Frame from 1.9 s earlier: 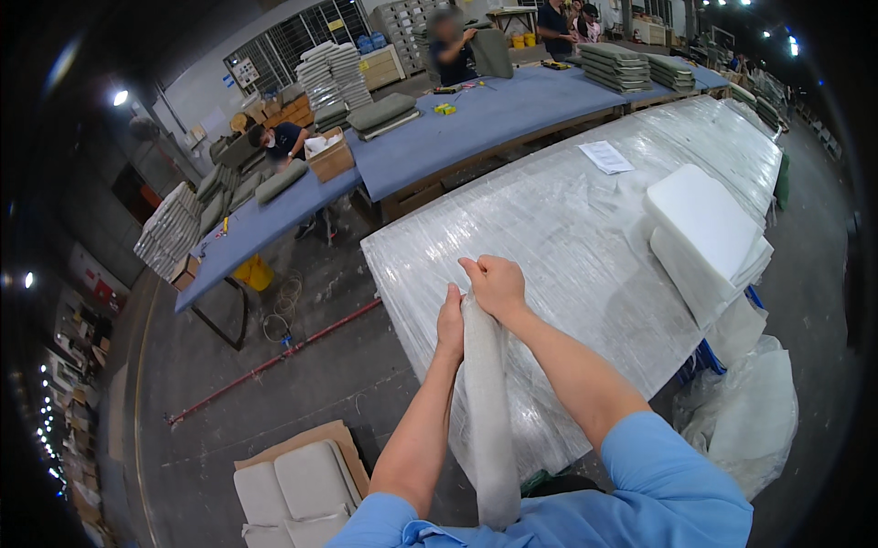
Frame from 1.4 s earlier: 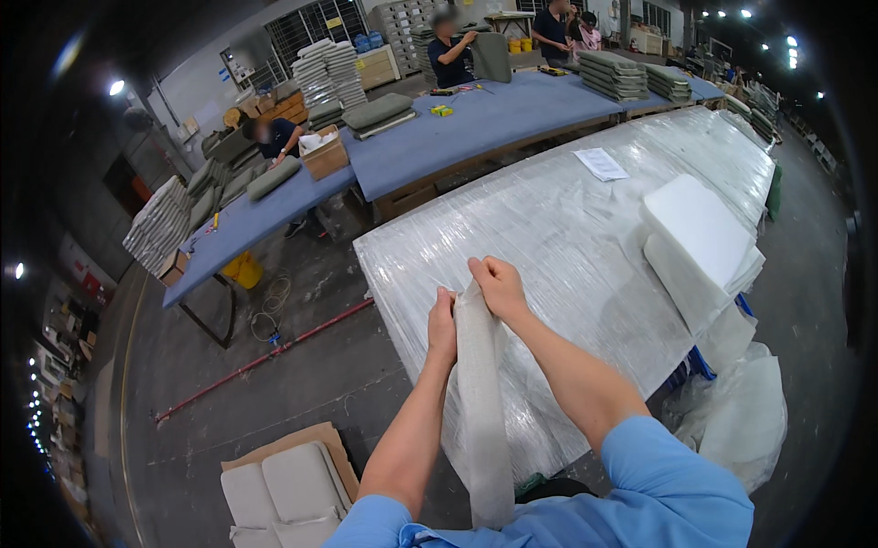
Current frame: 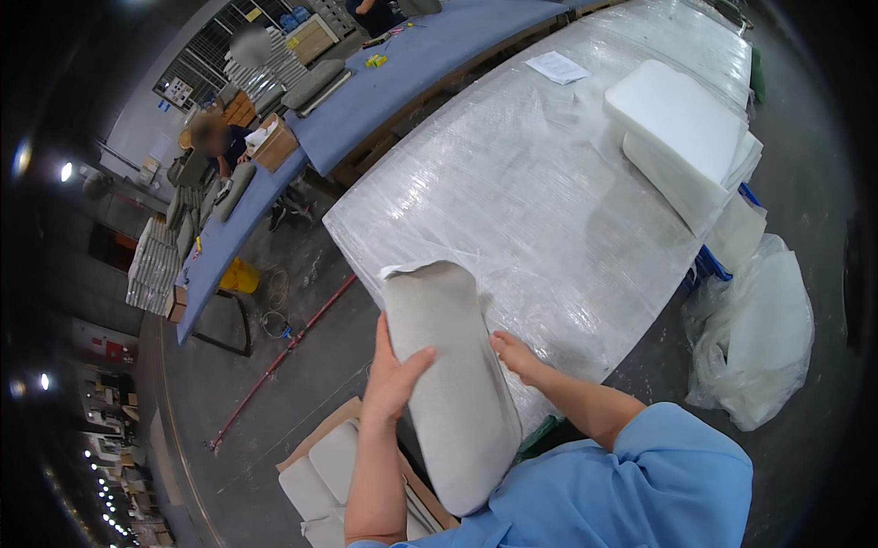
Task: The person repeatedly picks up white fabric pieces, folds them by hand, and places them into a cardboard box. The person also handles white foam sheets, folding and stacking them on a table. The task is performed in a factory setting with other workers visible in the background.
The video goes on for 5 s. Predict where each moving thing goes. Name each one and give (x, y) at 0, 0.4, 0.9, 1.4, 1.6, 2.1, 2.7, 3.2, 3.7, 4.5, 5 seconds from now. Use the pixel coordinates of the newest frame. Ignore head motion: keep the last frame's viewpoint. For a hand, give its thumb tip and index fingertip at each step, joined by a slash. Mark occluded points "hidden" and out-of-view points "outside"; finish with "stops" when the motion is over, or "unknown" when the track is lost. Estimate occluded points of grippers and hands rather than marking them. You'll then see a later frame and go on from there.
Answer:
light grey fabric cushion: (453, 384) (415, 401) (430, 415) (526, 435) (535, 431) (550, 439) (548, 443) (467, 451) (344, 519) (297, 457) (269, 418)
left hand: (428, 350)/(391, 313) (362, 413)/(332, 398) (354, 416)/(355, 412) (457, 446)/(463, 439) (474, 439)/(455, 441) (472, 420)/(457, 438) (451, 425)/(439, 437) (418, 486)/(435, 473) (365, 520)/(389, 500) (321, 457)/(341, 445) (285, 467)/(299, 459)
right hand: (489, 334)/(492, 331) (503, 384)/(512, 386) (514, 392)/(527, 386) (607, 403)/(616, 376) (584, 392)/(606, 365) (559, 366)/(578, 370) (569, 336)/(574, 358) (485, 383)/(457, 388) (307, 536)/(292, 524) (241, 441)/(252, 428) (243, 395)/(239, 373)

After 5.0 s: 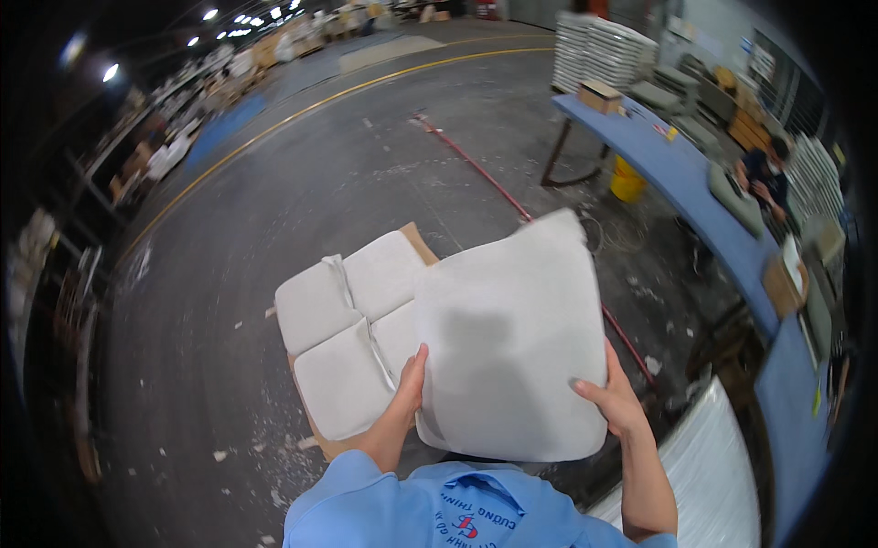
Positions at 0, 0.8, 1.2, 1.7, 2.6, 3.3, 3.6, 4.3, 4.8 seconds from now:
light grey fabric cushion: (510, 349) (573, 283) (535, 227) (455, 223) (379, 281) stops
left hand: (425, 344)/(438, 351) (530, 274)/(517, 295) (503, 237)/(496, 264) (441, 251)/(447, 276) (415, 287)/(421, 306) (435, 263)/(438, 280) (478, 215)/(477, 227) (561, 339)/(564, 353) (487, 447)/(484, 455)
right hand: (574, 387)/(593, 339) (623, 282)/(615, 294) (580, 203)/(579, 217) (467, 188)/(475, 198) (385, 244)/(376, 242) (407, 231)/(398, 227) (458, 205)/(460, 203) (472, 246)/(474, 243) (383, 384)/(383, 382)

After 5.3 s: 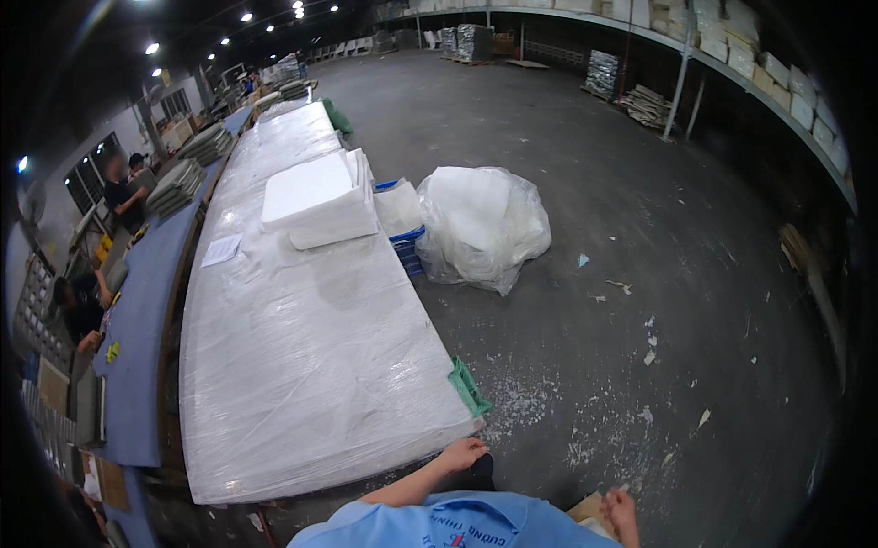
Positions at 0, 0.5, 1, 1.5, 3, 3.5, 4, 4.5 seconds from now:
white foam pad: (309, 188) (309, 188) (309, 188) (309, 188) (290, 210) (327, 303) (352, 327) (351, 331)
left hand: (488, 448)/(485, 445) (497, 314)/(495, 317) (431, 288)/(432, 297) (336, 220)/(325, 241) (315, 238)/(312, 249) (349, 343)/(354, 366) (388, 331)/(384, 359) (366, 297)/(355, 319)
right hand: (605, 494)/(605, 491) (636, 402)/(633, 412) (584, 245)/(587, 253) (399, 228)/(394, 231) unknown

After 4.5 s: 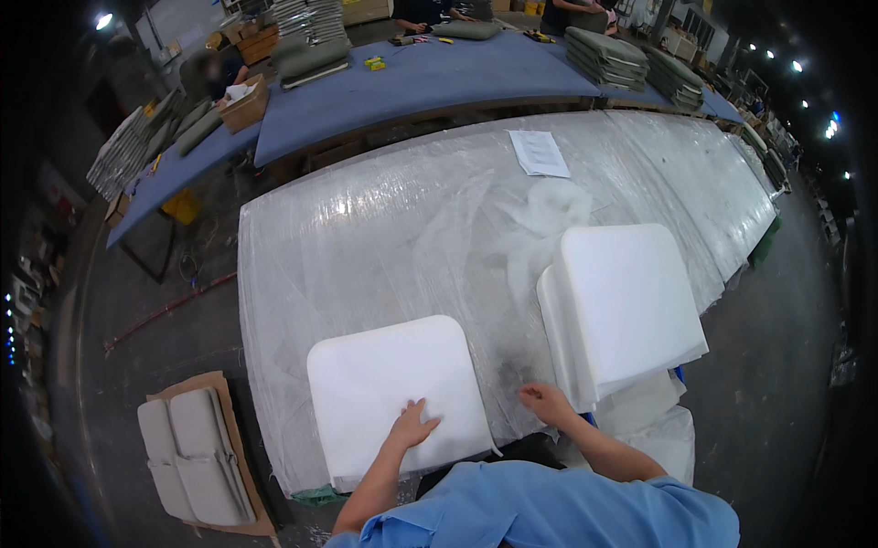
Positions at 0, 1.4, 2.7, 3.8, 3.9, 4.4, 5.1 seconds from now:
small piece of white batting: hidden (501, 326) (464, 369) (453, 375) (452, 382) (446, 379) (451, 359)
left hand: (440, 417)/(422, 396) (507, 323)/(510, 326) (468, 389)/(473, 390) (439, 418)/(439, 415) (439, 394)/(438, 393) (433, 389)/(432, 396) (448, 369)/(448, 375)
right hand: (518, 396)/(520, 390) (517, 295)/(513, 305) (457, 373)/(448, 376) (463, 379)/(467, 385) (465, 402)/(468, 403) (466, 385)/(458, 390) (461, 365)/(464, 369)

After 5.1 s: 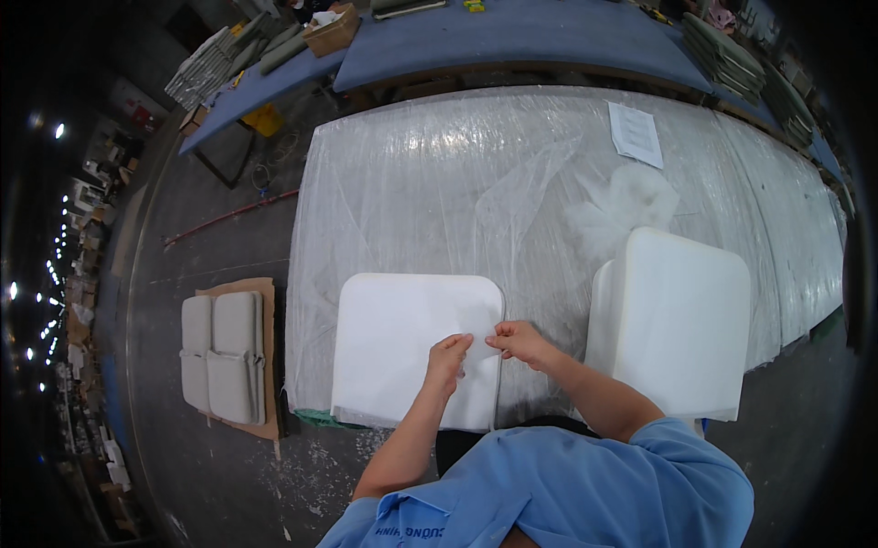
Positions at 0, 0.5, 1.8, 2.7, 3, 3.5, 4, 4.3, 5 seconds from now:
small piece of white batting: (479, 326) (476, 300) (483, 298) (482, 293) (481, 294) hidden hidden hidden hidden
left hand: (472, 335)/(471, 341) (464, 325)/(468, 325) (466, 298)/(459, 301) (497, 326)/(469, 293) (498, 326)/(466, 290) (451, 381)/(440, 368) (328, 438)/(320, 436) (334, 410)/(330, 404) (352, 455)/(351, 445)
right hand: (486, 335)/(489, 340) (486, 299)/(495, 295) (498, 309)/(506, 308) (475, 289)/(473, 278) (482, 276)/(480, 261) (465, 312)/(459, 281) (475, 302)/(469, 271) (529, 324)/(539, 293) (515, 406)/(533, 379)

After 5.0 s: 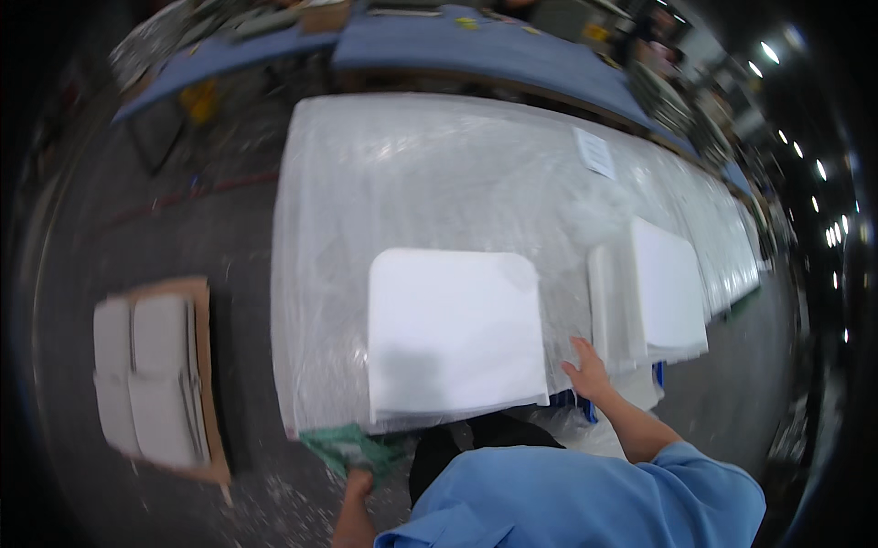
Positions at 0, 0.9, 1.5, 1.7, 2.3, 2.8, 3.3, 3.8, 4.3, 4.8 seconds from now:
rolled strip of white batting: (594, 216) (594, 216) (594, 216) (594, 216) (608, 214) (586, 224) (599, 214) (602, 216) (613, 212) (613, 212)
small piece of white batting: hidden hidden hidden hidden hidden hidden hidden (599, 234) (581, 219) (561, 237)
left hand: (373, 468)/(363, 457) (439, 410)/(418, 405) (479, 341)/(472, 330) (529, 281)/(524, 274) (580, 228)/(579, 224) (601, 218)/(601, 214) (615, 217)/(613, 212) (607, 233)/(599, 232) (584, 199)/(579, 207) (561, 212)/(550, 207)
right hand: (566, 368)/(576, 342) (560, 246)/(565, 240) (546, 243)/(562, 229) (560, 261)/(560, 256) (671, 208)/(666, 207) (688, 264)/(685, 262) (616, 235)/(612, 235) (612, 235)/(608, 234) (611, 219)/(603, 213) (572, 216)/(560, 219)

